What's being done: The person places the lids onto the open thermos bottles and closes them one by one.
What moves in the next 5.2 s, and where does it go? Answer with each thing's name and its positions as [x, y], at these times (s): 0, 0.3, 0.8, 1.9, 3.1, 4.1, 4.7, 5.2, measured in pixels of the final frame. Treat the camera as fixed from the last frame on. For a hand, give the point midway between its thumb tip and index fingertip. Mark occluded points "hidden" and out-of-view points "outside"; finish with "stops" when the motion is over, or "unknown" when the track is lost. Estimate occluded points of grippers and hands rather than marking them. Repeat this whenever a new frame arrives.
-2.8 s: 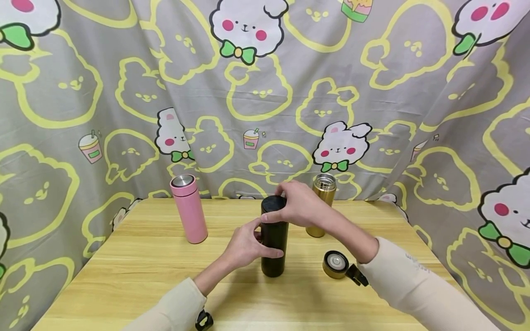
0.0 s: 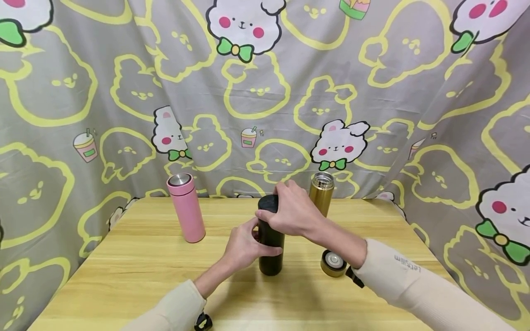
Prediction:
black thermos bottle: [271, 245] [271, 245] [271, 245] [236, 199] [232, 202] stops
black thermos lid: [268, 204] [269, 204] [271, 205] [234, 166] [228, 170] stops
left hand: [276, 241] [277, 238] [277, 237] [238, 193] [229, 205] [252, 239] [265, 235] [267, 237]
right hand: [267, 208] [267, 208] [267, 206] [286, 207] [290, 212] [311, 233] [317, 237] [322, 254]

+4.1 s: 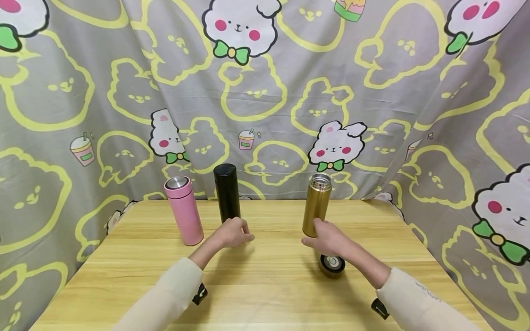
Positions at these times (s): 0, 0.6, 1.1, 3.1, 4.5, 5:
gold thermos bottle: [315, 206] [315, 206] [315, 206] [317, 206] [304, 212] [285, 227]
gold thermos lid: [332, 264] [332, 264] [332, 264] [335, 255] [333, 254] [329, 254]
left hand: [251, 241] [263, 237] [265, 239] [316, 199] [309, 209] [293, 225]
right hand: [309, 235] [315, 239] [321, 256] [332, 255] [330, 255] [326, 255]

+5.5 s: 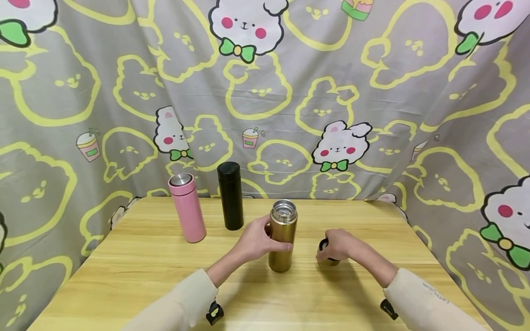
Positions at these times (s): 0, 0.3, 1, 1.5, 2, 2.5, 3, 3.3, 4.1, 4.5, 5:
gold thermos lid: [327, 251] [327, 249] [318, 216] [313, 199] [307, 187] [298, 186] [288, 198] [286, 201] [284, 206] stops
right hand: [324, 254] [324, 252] [313, 216] [311, 196] [305, 189] [295, 192] [284, 200] [282, 203] [281, 208] stops

